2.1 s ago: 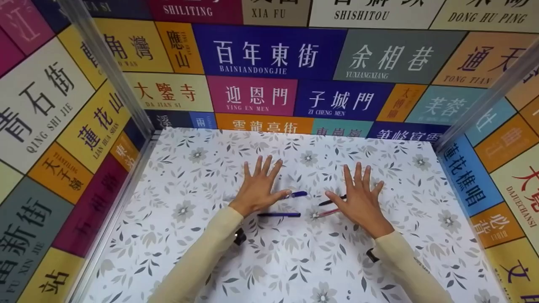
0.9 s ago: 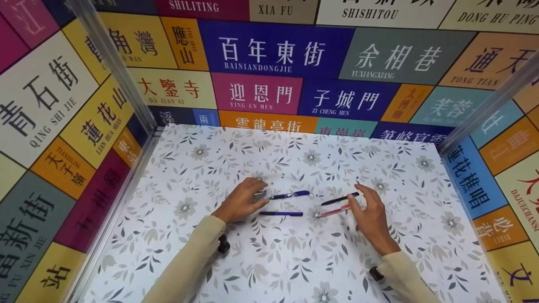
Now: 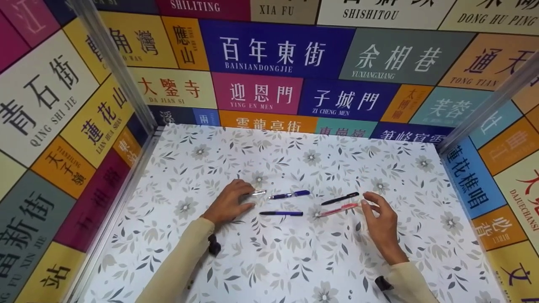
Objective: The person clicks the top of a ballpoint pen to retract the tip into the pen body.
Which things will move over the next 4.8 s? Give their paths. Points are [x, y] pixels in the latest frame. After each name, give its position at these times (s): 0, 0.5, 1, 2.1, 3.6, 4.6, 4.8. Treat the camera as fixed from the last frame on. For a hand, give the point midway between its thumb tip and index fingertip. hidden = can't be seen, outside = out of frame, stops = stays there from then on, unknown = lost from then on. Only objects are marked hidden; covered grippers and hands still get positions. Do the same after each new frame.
clear pen with gray grip: [249, 194] [249, 194] [247, 195] [257, 192] [293, 195] [311, 200] [313, 201]
left hand: [261, 194] [254, 191] [253, 192] [262, 192] [298, 196] [313, 200] [315, 200]
right hand: [369, 194] [368, 198] [368, 198] [369, 197] [349, 193] [336, 188] [334, 187]

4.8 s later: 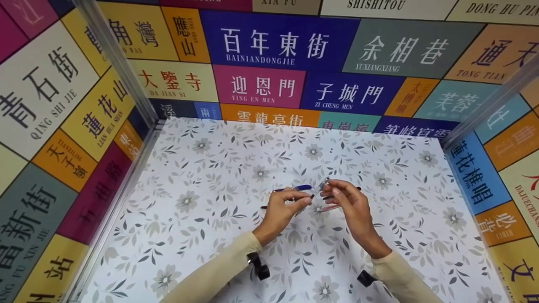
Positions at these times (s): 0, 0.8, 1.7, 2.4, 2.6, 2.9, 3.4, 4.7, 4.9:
clear pen with gray grip: [315, 195] [319, 196] [318, 196] [319, 197] [319, 197] [319, 196] [318, 194] [282, 194] [277, 194]
left hand: [317, 194] [321, 195] [322, 194] [324, 197] [325, 196] [324, 196] [320, 196] [286, 193] [280, 193]
right hand: [336, 182] [329, 178] [329, 178] [327, 180] [327, 181] [329, 179] [332, 179] [351, 192] [355, 195]

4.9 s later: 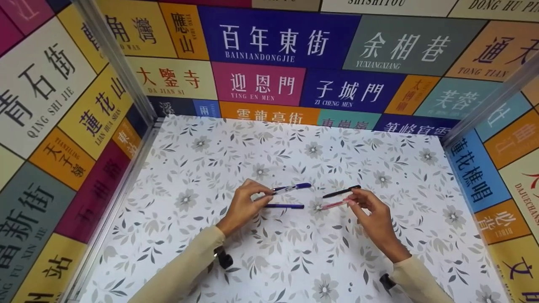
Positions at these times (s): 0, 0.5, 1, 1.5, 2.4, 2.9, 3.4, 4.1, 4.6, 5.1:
clear pen with gray grip: [276, 193] [264, 193] [254, 194] [248, 193] [241, 191] stops
left hand: [279, 191] [268, 191] [259, 192] [253, 190] [248, 187] [252, 185] [266, 185] [283, 185] [292, 185] [295, 184]
right hand: [355, 194] [361, 197] [363, 200] [364, 201] [372, 200] [374, 199] [373, 199] [370, 200] [365, 201] [363, 203]

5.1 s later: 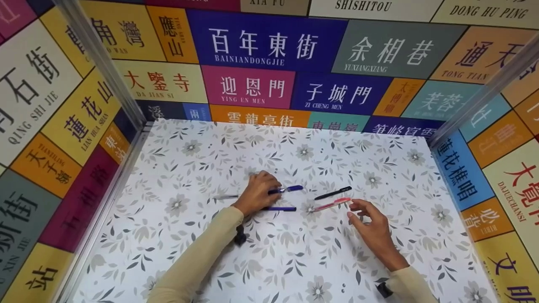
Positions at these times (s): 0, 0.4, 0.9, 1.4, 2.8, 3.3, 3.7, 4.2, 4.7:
blue pen with clear patterned barrel: [284, 190] [284, 190] [284, 191] [290, 189] [314, 202] [319, 204] [321, 205] stops
left hand: [287, 187] [286, 188] [285, 188] [293, 189] [316, 203] [320, 205] [324, 206] stops
right hand: [354, 204] [353, 204] [353, 205] [352, 204] [335, 195] [336, 191] stops

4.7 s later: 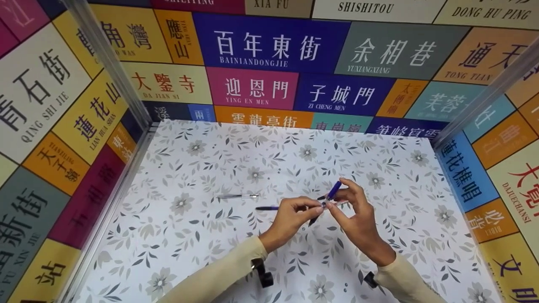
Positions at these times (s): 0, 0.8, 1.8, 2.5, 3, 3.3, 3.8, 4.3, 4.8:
blue pen with clear patterned barrel: [326, 202] [324, 202] [300, 193] [291, 188] stops
left hand: [328, 204] [326, 204] [302, 192] [294, 186] [291, 185] [292, 186] [292, 186] [294, 196] [292, 204]
right hand: [338, 189] [336, 189] [352, 194] [354, 197] [353, 198] [352, 199] [353, 200] [355, 205] [360, 206]

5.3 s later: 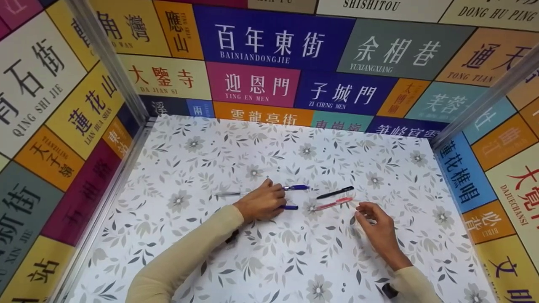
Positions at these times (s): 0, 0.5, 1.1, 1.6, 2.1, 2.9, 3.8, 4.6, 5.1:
solid dark blue pen with black grip: [286, 207] [285, 208] [293, 213] [301, 217] [310, 223] [320, 232] [323, 230] [327, 228] [329, 227]
left hand: [288, 204] [287, 204] [299, 208] [308, 214] [317, 219] [327, 224] [331, 219] stops
right hand: [361, 205] [361, 205] [360, 205] [358, 204] [351, 204] [338, 209] [335, 210] [339, 209] [340, 209]

